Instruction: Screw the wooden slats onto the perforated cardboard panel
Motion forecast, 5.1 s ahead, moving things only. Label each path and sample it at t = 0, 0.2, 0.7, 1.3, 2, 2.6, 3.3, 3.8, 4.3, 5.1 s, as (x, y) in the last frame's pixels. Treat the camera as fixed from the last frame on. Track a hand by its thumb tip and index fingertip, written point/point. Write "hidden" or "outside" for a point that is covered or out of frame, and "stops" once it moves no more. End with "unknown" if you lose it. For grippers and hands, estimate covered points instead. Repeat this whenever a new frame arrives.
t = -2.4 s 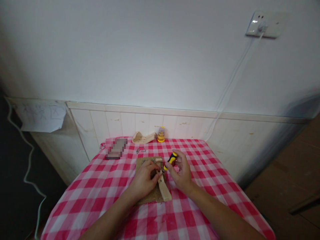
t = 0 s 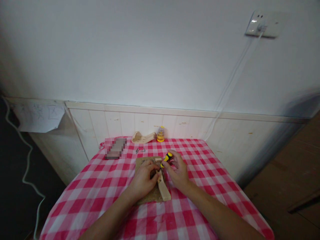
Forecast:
right hand: (165, 161)/(167, 151) (165, 161)/(165, 149) (163, 161)/(164, 151) (166, 165)/(169, 155) (165, 167)/(165, 155) (163, 167)/(167, 158) (164, 161)/(165, 150) (164, 161)/(163, 150) (167, 163)/(169, 152) (164, 168)/(165, 156)

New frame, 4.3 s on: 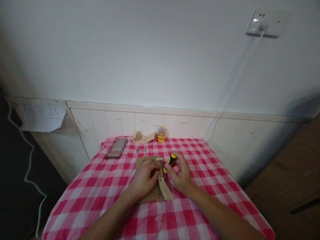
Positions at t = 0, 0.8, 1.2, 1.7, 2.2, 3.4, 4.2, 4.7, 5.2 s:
yellow and black screwdriver: (170, 163) (166, 165) (168, 166) (168, 159) (164, 159) (166, 165) (163, 166) (167, 175) (169, 174)
left hand: (158, 171)/(161, 172) (158, 172)/(161, 172) (158, 172)/(161, 172) (158, 172)/(161, 171) (158, 172)/(160, 172) (158, 172)/(161, 171) (156, 172)/(161, 174) (153, 176)/(161, 178) unknown
right hand: (167, 163)/(170, 152) (164, 167)/(165, 156) (163, 168)/(166, 158) (166, 161)/(169, 151) (165, 162)/(163, 149) (165, 168)/(165, 155) (161, 170)/(159, 160) (165, 178)/(166, 162) (168, 178)/(170, 163)

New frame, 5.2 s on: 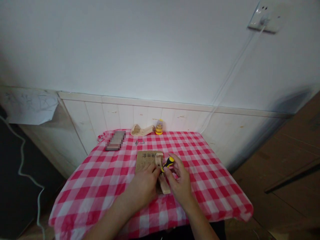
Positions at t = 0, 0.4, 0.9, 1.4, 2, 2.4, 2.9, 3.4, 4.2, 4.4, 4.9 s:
yellow and black screwdriver: (168, 164) (169, 166) (167, 164) (167, 163) (167, 149) (165, 152) (164, 152) (163, 155) (164, 153) (169, 150) (169, 163)
right hand: (167, 167)/(169, 154) (168, 170)/(169, 158) (165, 167)/(167, 155) (164, 166)/(165, 154) (164, 152)/(168, 141) (162, 153)/(166, 143) (163, 154)/(164, 142) (163, 157)/(162, 145) (162, 155)/(163, 145) (166, 153)/(167, 142) (169, 167)/(174, 153)

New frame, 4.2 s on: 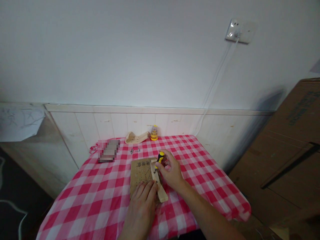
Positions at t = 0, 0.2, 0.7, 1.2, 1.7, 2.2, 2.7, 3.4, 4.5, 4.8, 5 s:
yellow and black screwdriver: (159, 159) (164, 156) (165, 169) (164, 169) (164, 168) (163, 169) (163, 168) (161, 159) stops
right hand: (158, 162)/(158, 151) (161, 159)/(162, 148) (165, 173)/(170, 159) (164, 173)/(167, 159) (165, 171)/(166, 157) (164, 172)/(164, 158) (162, 173)/(163, 159) (160, 161)/(161, 150) (159, 162)/(158, 151) (158, 160)/(159, 152) (157, 160)/(160, 152)

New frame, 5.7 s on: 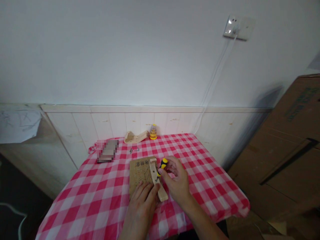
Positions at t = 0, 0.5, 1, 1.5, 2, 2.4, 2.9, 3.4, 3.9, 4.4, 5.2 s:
yellow and black screwdriver: (162, 167) (161, 167) (161, 166) (164, 159) (160, 159) (158, 159) (157, 158) (158, 158) (160, 160) (165, 168) (162, 168)
right hand: (162, 168)/(164, 159) (162, 170)/(160, 159) (161, 169)/(162, 159) (162, 162)/(165, 154) (157, 161)/(160, 152) (157, 162)/(158, 151) (157, 161)/(153, 150) (157, 160)/(155, 150) (159, 162)/(159, 151) (165, 170)/(166, 158) (162, 168)/(161, 156)

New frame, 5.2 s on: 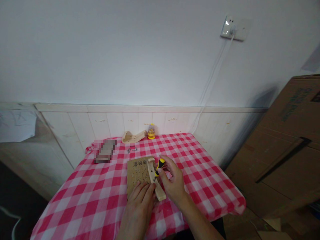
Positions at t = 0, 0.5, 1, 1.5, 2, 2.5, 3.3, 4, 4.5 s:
yellow and black screwdriver: (159, 167) (159, 166) (161, 157) (156, 157) (155, 157) (157, 157) (160, 165) (158, 165) (161, 161)
right hand: (160, 167)/(159, 156) (158, 168)/(158, 157) (158, 159)/(160, 149) (156, 159)/(154, 146) (154, 160)/(151, 149) (156, 159)/(156, 148) (159, 167)/(157, 154) (157, 168)/(155, 156) (159, 163)/(159, 152)

